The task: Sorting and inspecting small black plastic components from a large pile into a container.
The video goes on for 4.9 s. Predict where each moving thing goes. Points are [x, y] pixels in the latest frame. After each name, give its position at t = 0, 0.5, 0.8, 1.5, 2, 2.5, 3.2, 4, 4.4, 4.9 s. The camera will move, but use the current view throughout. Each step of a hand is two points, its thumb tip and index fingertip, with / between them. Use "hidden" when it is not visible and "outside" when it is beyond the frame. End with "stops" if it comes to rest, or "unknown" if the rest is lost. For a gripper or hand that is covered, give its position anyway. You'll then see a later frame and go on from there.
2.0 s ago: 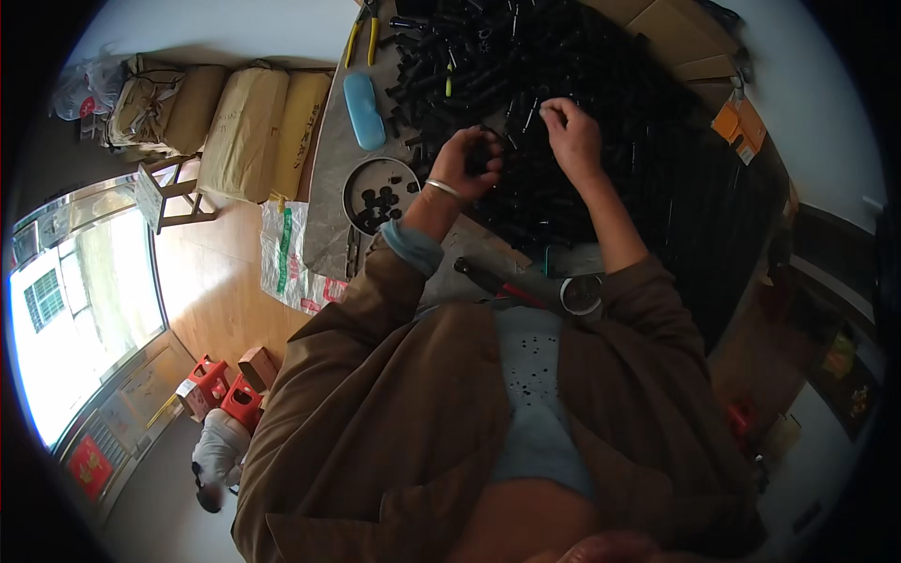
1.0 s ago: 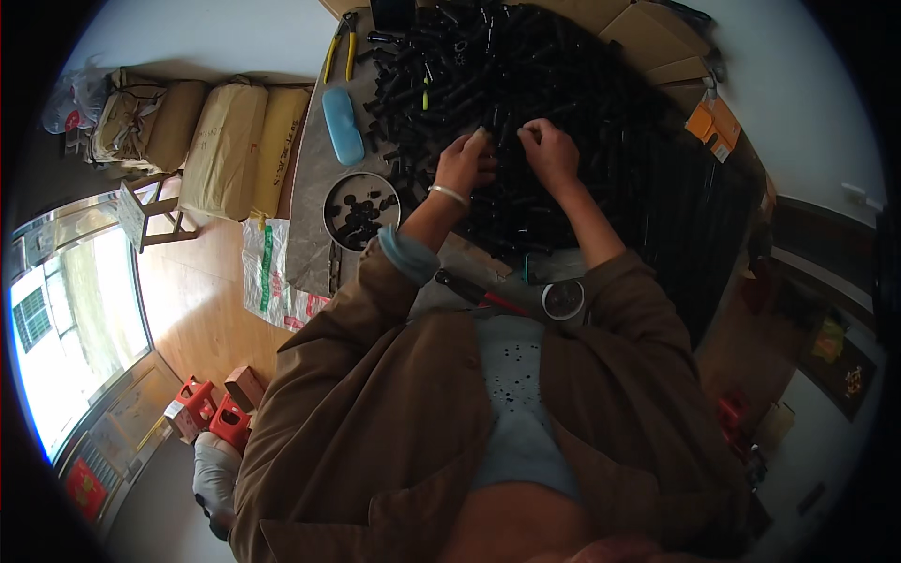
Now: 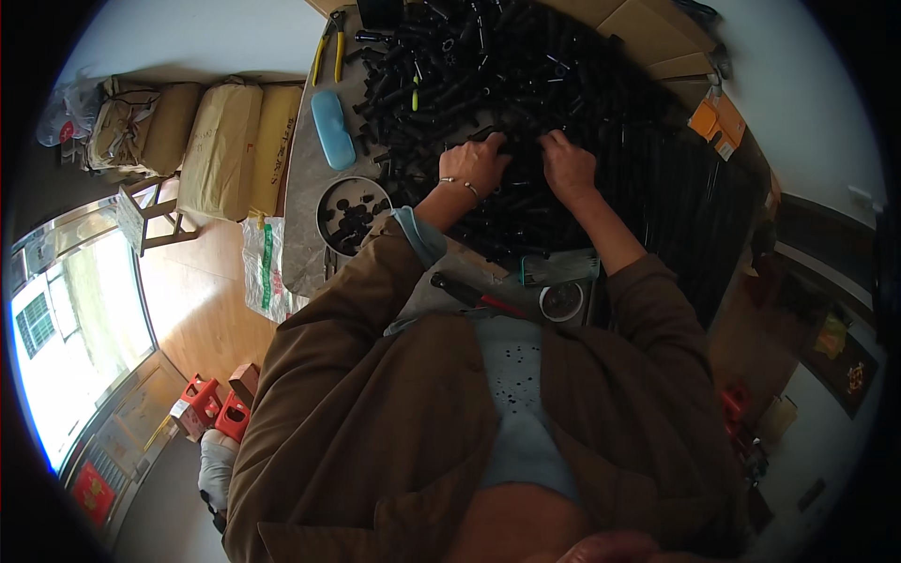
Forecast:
handful of small black plastic rings: hidden [493, 170] hidden hidden hidden [483, 191] [479, 190] stops
left hand: [508, 157]/[498, 143] [495, 128]/[511, 148] [487, 125]/[499, 129] [482, 154]/[486, 147] [481, 161]/[491, 160] [490, 146]/[505, 175] [488, 149]/[497, 175] [479, 144]/[490, 161] stops
right hand: [547, 149]/[543, 143] [545, 113]/[541, 104] [531, 156]/[519, 153] [548, 132]/[544, 126] [518, 156]/[518, 153] [585, 138]/[582, 133] [573, 131]/[578, 131] [567, 133]/[564, 120] [574, 127]/[580, 116] [578, 133]/[588, 121]

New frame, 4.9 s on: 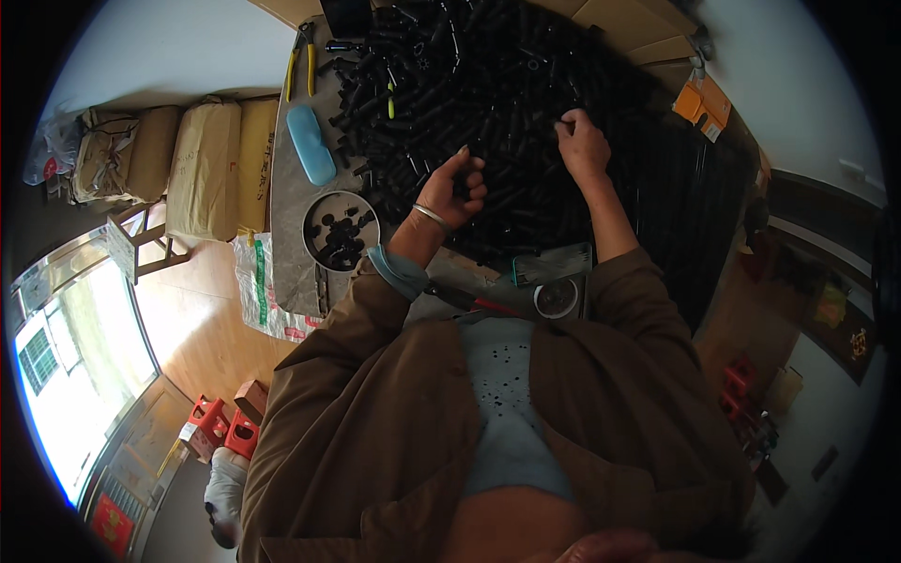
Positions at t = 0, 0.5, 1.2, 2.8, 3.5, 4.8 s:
left hand: [462, 148]/[477, 164] [460, 145]/[489, 144] [433, 150]/[462, 147] [448, 153]/[474, 153] [444, 154]/[472, 151] [444, 146]/[485, 135]
right hand: [559, 126]/[568, 112] [526, 135]/[536, 128] [526, 123]/[521, 111] [503, 91]/[501, 88] [481, 81]/[490, 76] [563, 135]/[526, 130]

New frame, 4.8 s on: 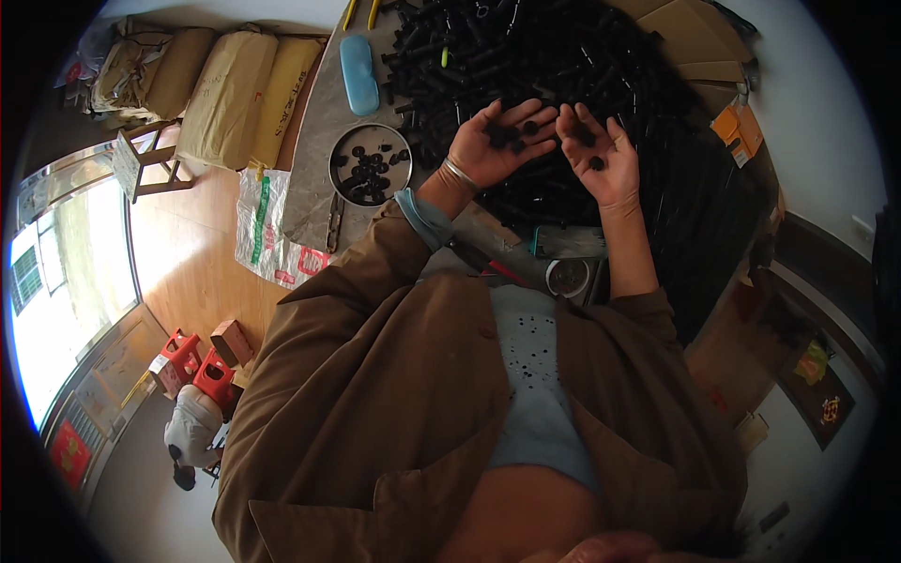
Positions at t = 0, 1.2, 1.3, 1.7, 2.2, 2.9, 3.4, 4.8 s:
handful of small black plastic rings: [505, 137] [488, 136] [490, 137] [482, 126] [444, 129] [466, 136] [468, 142] [409, 152]
few small black plastic rings: [586, 139] [577, 126] [568, 120] hidden hidden hidden hidden hidden
left hand: [496, 102]/[538, 102] [479, 99]/[522, 94] [480, 101]/[520, 96] [471, 91]/[494, 90] [449, 98]/[470, 106] [471, 102]/[492, 109] [469, 103]/[490, 113] [408, 113]/[430, 117]
right hand: [611, 120]/[579, 107] [596, 100]/[573, 105] [590, 89]/[571, 99] [510, 94]/[500, 104] [487, 29]/[494, 23] [536, 70]/[539, 61] [513, 61]/[509, 53] [502, 51]/[504, 47]

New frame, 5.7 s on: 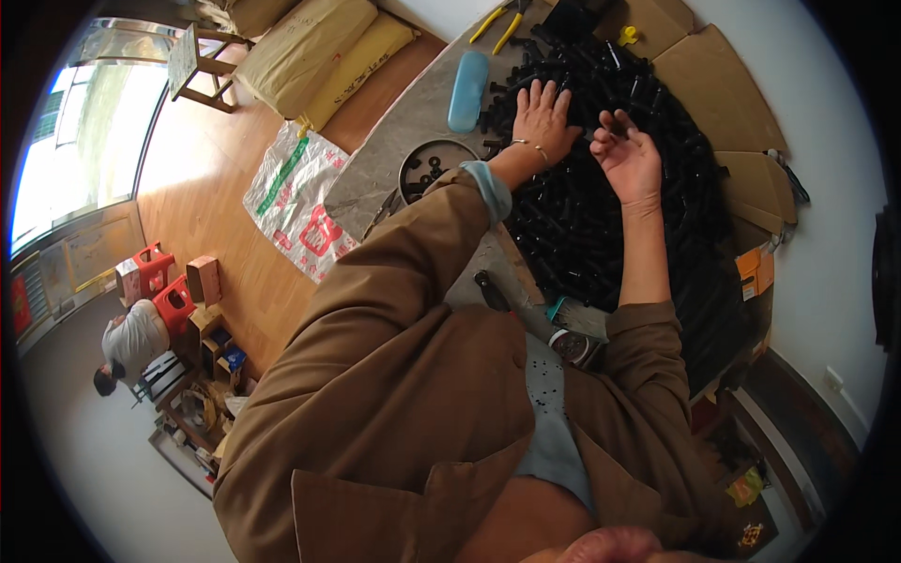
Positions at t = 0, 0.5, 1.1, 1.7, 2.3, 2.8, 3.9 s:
handful of small black plastic rings: [474, 185] [455, 182] stops
left hand: [579, 131]/[571, 97] [594, 217]/[601, 185] [559, 219]/[566, 206] [546, 134]/[543, 105] [546, 191]/[550, 174] [580, 167]/[585, 164] [600, 209]/[596, 204]
right hand: [632, 127]/[617, 112] [592, 149]/[592, 146] [637, 178]/[636, 176] [617, 158]/[615, 151] [610, 162]/[604, 153] [628, 184]/[628, 177] [623, 204]/[620, 196]

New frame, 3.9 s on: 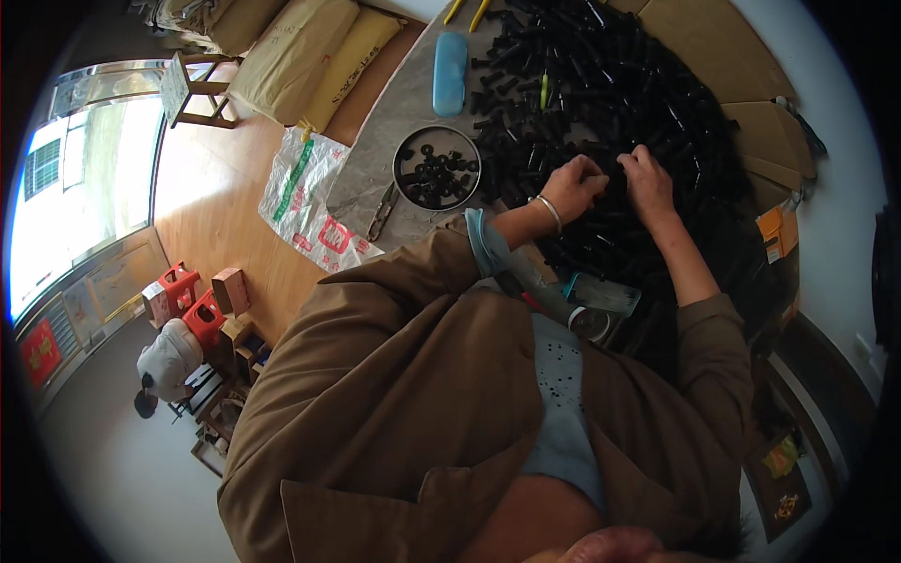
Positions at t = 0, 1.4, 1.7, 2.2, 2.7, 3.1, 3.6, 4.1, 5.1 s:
handful of small black plastic rings: hidden [575, 161] [565, 150] [550, 133] [533, 116] hidden hidden hidden hidden
left hand: [602, 177]/[597, 173] [579, 131]/[589, 149] [551, 98]/[562, 114] [547, 60]/[541, 58] [542, 78]/[551, 94] [546, 97]/[539, 86] [536, 34]/[530, 30] [550, 109]/[539, 109] [528, 69]/[527, 67]
right hand: [629, 169]/[624, 161] [593, 162]/[592, 154] [585, 89]/[579, 80] [570, 95]/[575, 87] [589, 80]/[591, 73] [597, 95]/[583, 78] [589, 88]/[579, 74] [588, 76]/[570, 74] [567, 55]/[574, 58]

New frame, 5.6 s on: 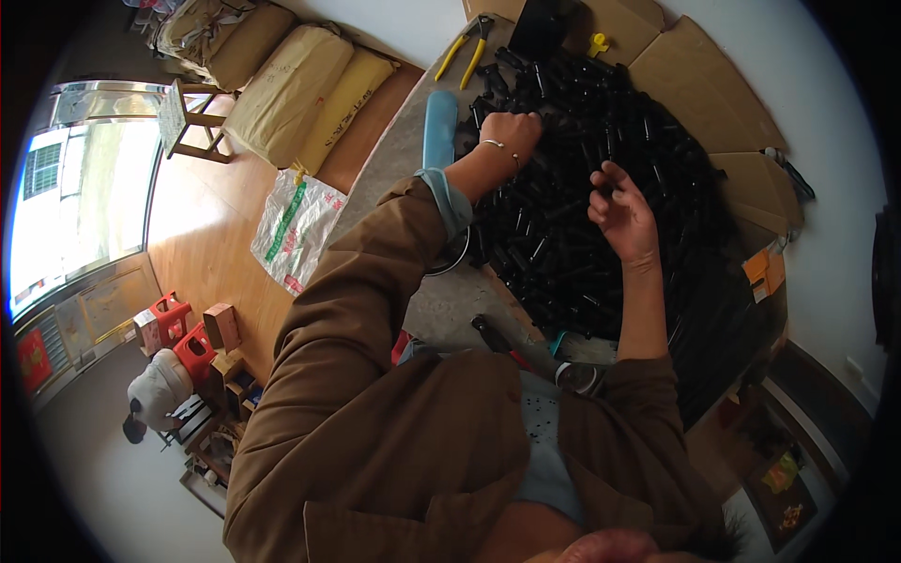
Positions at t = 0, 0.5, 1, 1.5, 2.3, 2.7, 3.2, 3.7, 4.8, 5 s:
handful of small black plastic rings: hidden [527, 193] [506, 179] [520, 167] [492, 169] [503, 173] hidden hidden hidden [529, 179]
left hand: [526, 136]/[523, 135] [526, 167]/[539, 173] [508, 159]/[527, 164] [522, 136]/[529, 151] [498, 129]/[505, 145] [512, 134]/[522, 151] [493, 150]/[498, 164] [550, 162]/[546, 155] [536, 144]/[550, 156] [535, 144]/[549, 166]
right hand: [619, 188]/[606, 171] [546, 164]/[532, 165] [572, 102]/[580, 102] [568, 154]/[570, 155] [583, 136]/[579, 131] [598, 134]/[593, 126] [583, 135]/[582, 121] [591, 153]/[586, 144] [593, 134]/[600, 137] [553, 165]/[550, 163]

